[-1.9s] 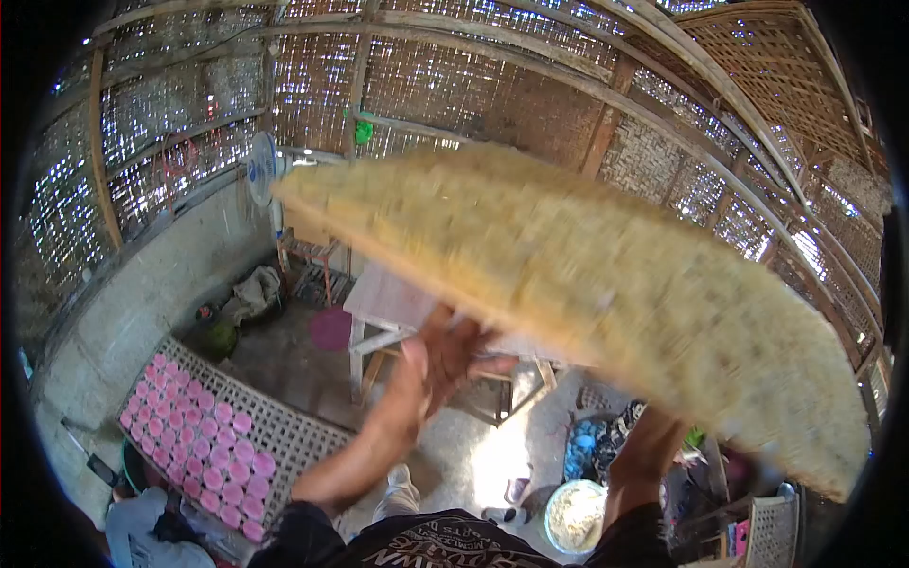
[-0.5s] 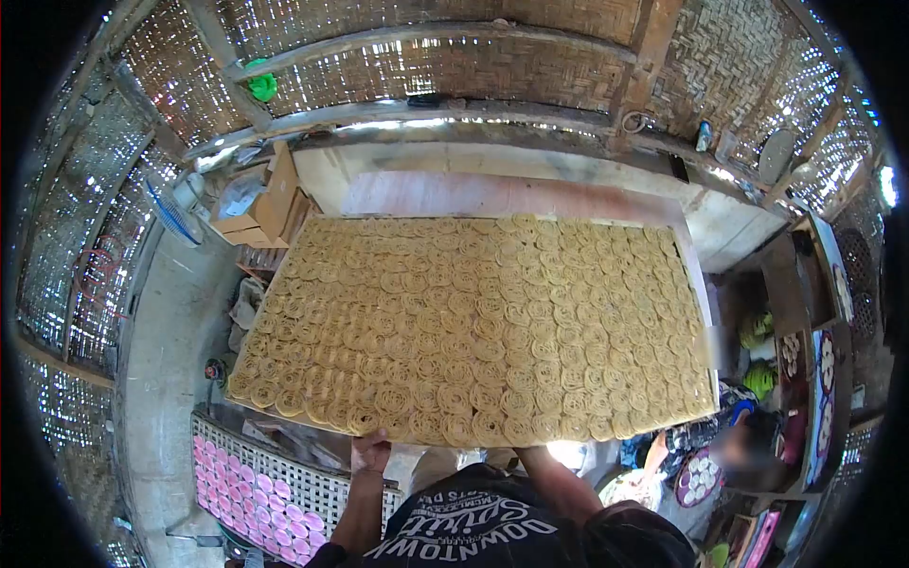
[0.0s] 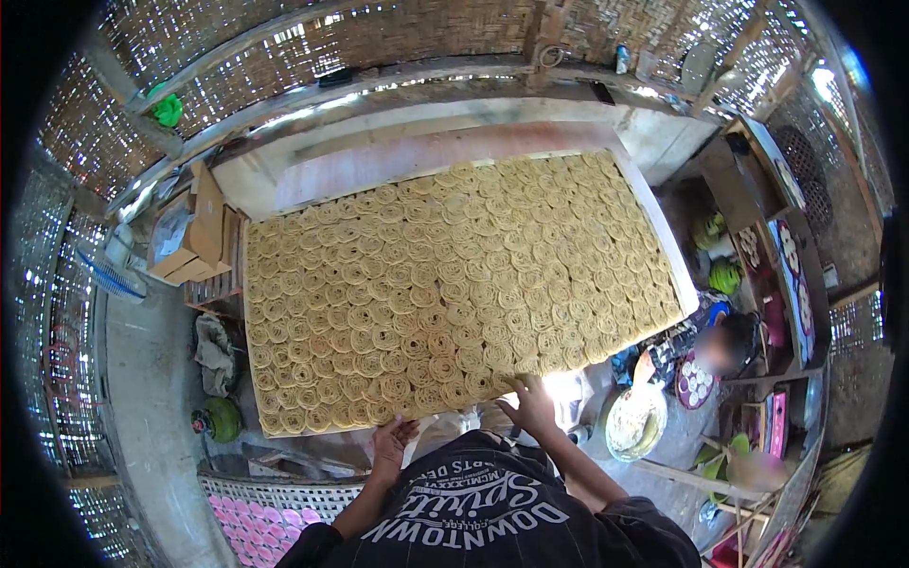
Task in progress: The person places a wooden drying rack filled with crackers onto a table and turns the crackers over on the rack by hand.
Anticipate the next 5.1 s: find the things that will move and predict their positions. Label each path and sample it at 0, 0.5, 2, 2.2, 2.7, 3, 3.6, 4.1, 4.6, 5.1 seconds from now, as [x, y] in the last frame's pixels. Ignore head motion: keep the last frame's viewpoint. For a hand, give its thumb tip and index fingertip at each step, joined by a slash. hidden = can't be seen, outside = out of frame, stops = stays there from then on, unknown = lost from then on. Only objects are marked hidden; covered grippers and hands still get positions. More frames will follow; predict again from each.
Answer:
left hand: [398, 416]/[404, 415] [460, 399]/[453, 377] [489, 336]/[470, 324] [494, 337]/[475, 316] [493, 319]/[489, 292] [486, 307]/[486, 287] [487, 291]/[470, 303] [474, 284]/[476, 272] [475, 278]/[475, 257] [468, 265]/[472, 249]
right hand: [497, 403]/[507, 380] [509, 373]/[512, 364] [539, 302]/[537, 301] [540, 314]/[546, 292] [510, 311]/[505, 274] [508, 295]/[500, 269] [514, 276]/[528, 280] [500, 273]/[499, 249] [501, 272]/[500, 248] [497, 259]/[491, 237]

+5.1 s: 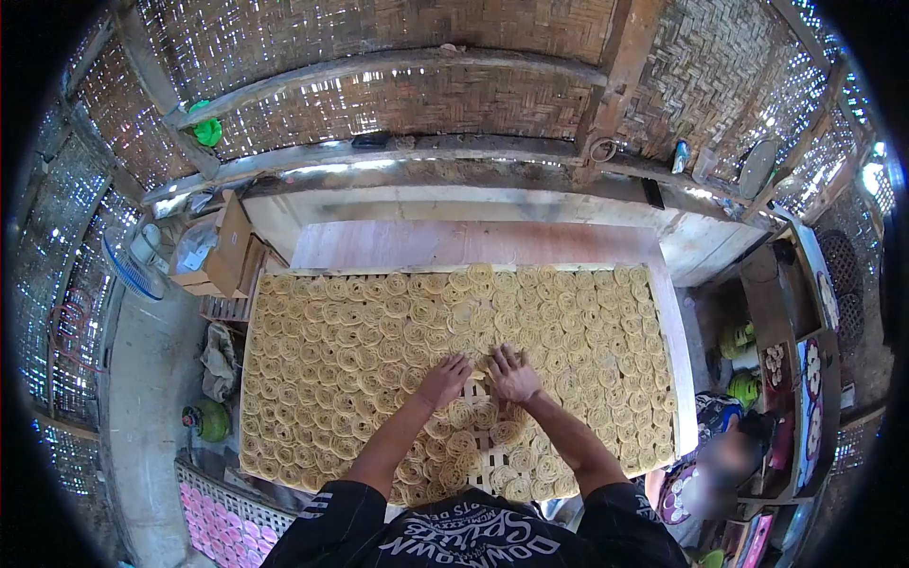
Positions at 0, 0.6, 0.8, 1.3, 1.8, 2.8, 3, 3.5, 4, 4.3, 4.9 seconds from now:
yellow spiral cracker: hidden hidden hidden hidden hidden hidden [488, 315] [494, 283] [486, 326] [484, 326] hidden
left hand: [460, 380]/[468, 365] [459, 386]/[451, 370] [465, 368]/[456, 342] [467, 355]/[473, 333] [471, 341]/[469, 323] [467, 332]/[464, 308] [465, 333]/[466, 312] [457, 276]/[455, 269] [454, 324]/[453, 325] [462, 325]/[455, 319] [459, 296]/[456, 285]
right hand: [491, 379]/[490, 356] [493, 388]/[507, 380] [486, 373]/[491, 339] [495, 350]/[491, 331] [503, 326]/[494, 331] [484, 334]/[493, 299] [484, 331]/[486, 302] [502, 287]/[499, 287] [504, 316]/[506, 308] [477, 299]/[482, 270] [484, 284]/[482, 268]

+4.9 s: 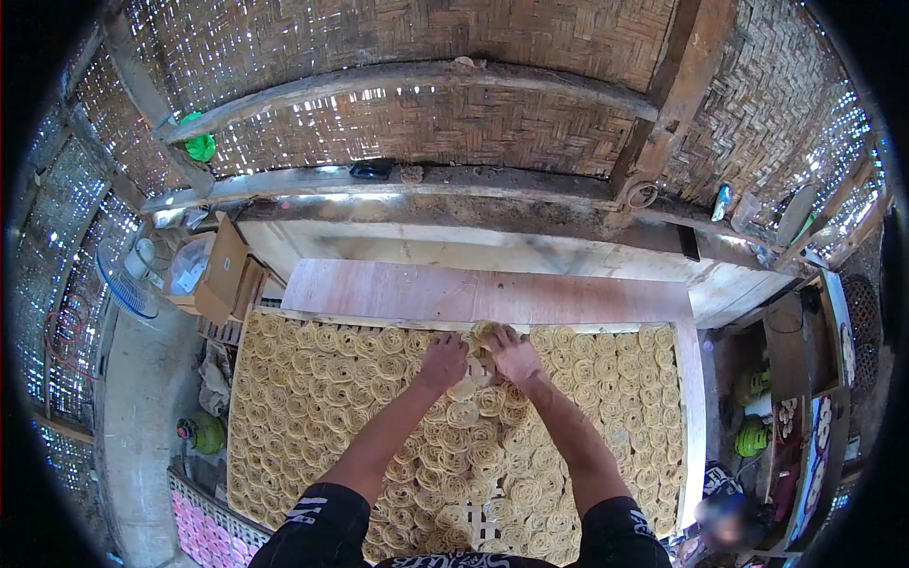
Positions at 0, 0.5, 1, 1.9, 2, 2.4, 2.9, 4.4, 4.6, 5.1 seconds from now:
yellow spiral cracker: [486, 335] [485, 361] hidden hidden hidden hidden hidden hidden hidden hidden
left hand: [463, 362]/[460, 347] [466, 359]/[458, 335] [458, 387]/[455, 353] [388, 356]/[386, 338] [389, 352]/[385, 334] [396, 342]/[394, 326] [395, 377]/[394, 359] [401, 408]/[397, 391] [407, 404]/[400, 392] [384, 421]/[383, 398]
right hand: [492, 350]/[491, 331] [507, 345]/[504, 348] [517, 350]/[533, 334] [408, 358]/[429, 331] [411, 359]/[430, 336] [426, 347]/[433, 333] [403, 382]/[416, 354] [422, 417]/[433, 392] [422, 419]/[432, 393] [408, 431]/[414, 405]

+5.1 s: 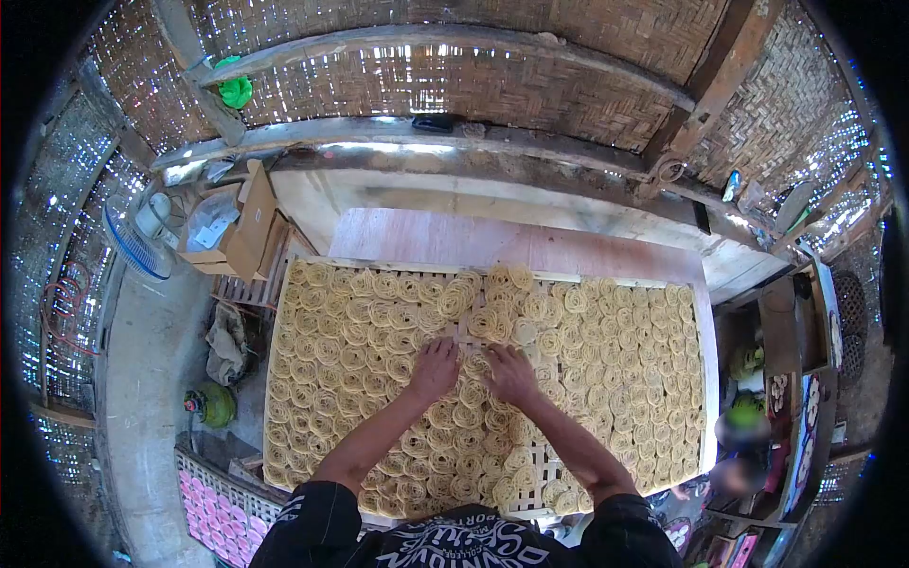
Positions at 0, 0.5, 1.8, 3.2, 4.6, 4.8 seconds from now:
left hand: [455, 365]/[456, 341] [448, 361]/[448, 343] [475, 403]/[471, 370] [440, 412]/[451, 391] [457, 442]/[455, 424] [464, 454]/[462, 439]
right hand: [481, 373]/[487, 346] [473, 382]/[481, 359] [508, 382]/[531, 357] [456, 420]/[471, 403] [494, 456]/[487, 436] [496, 453]/[486, 431]

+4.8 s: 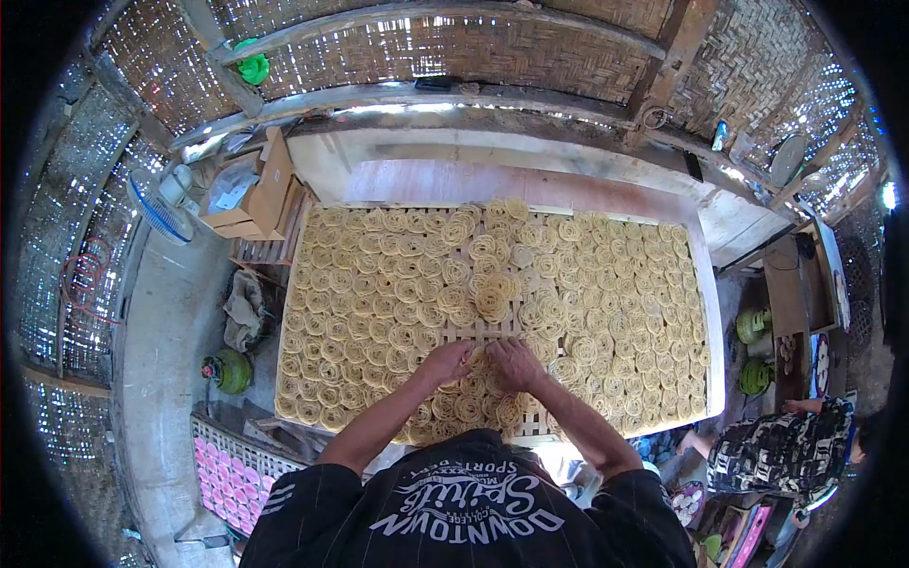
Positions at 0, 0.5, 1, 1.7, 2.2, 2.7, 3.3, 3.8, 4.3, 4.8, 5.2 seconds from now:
left hand: [468, 372]/[465, 356] [468, 354]/[472, 337] [451, 390]/[452, 359] [463, 407]/[461, 388] [468, 401]/[466, 381] [479, 410]/[473, 386] [491, 443]/[475, 421] [492, 430]/[490, 407] [430, 441]/[402, 424] [425, 437]/[407, 425] [417, 438]/[396, 424]
right hand: [499, 371]/[488, 348] [497, 346]/[495, 325] [473, 395]/[472, 368] [497, 396]/[477, 386] [495, 357]/[491, 343] [514, 414]/[509, 388] [504, 428]/[482, 413] [515, 407]/[507, 391] [435, 434]/[410, 402] [427, 404]/[401, 399] [442, 411]/[425, 399]

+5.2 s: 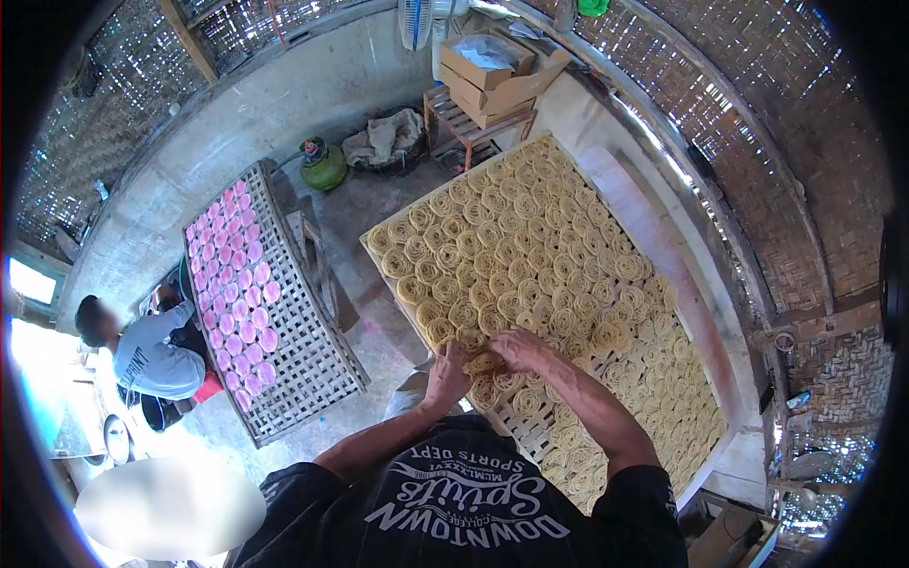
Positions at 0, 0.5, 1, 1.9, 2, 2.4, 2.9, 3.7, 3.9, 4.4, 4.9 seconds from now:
yellow spiral cracker: [483, 362] [499, 354] [516, 375] hidden hidden hidden hidden hidden hidden hidden hidden
yellow spiral cracker: hidden hidden hidden [399, 240] [399, 242] [403, 247] [419, 256] [442, 264] [442, 264] hidden hidden
left hand: [464, 374]/[463, 348] [482, 385]/[481, 368] [494, 411]/[501, 388] [397, 256]/[379, 223] [399, 256]/[379, 220] [408, 266]/[387, 227] [418, 270]/[408, 240] [416, 256]/[430, 243] [404, 258]/[422, 238] [434, 275]/[448, 253] [447, 307]/[451, 281]
right hand: [497, 373]/[494, 352] [515, 357]/[508, 346] [531, 388]/[526, 368] [420, 231]/[400, 205] [417, 234]/[397, 211] [424, 237]/[408, 223] [443, 241]/[427, 240] [475, 278]/[465, 255] [479, 282]/[473, 253] [466, 303]/[467, 271] [465, 288]/[465, 278]

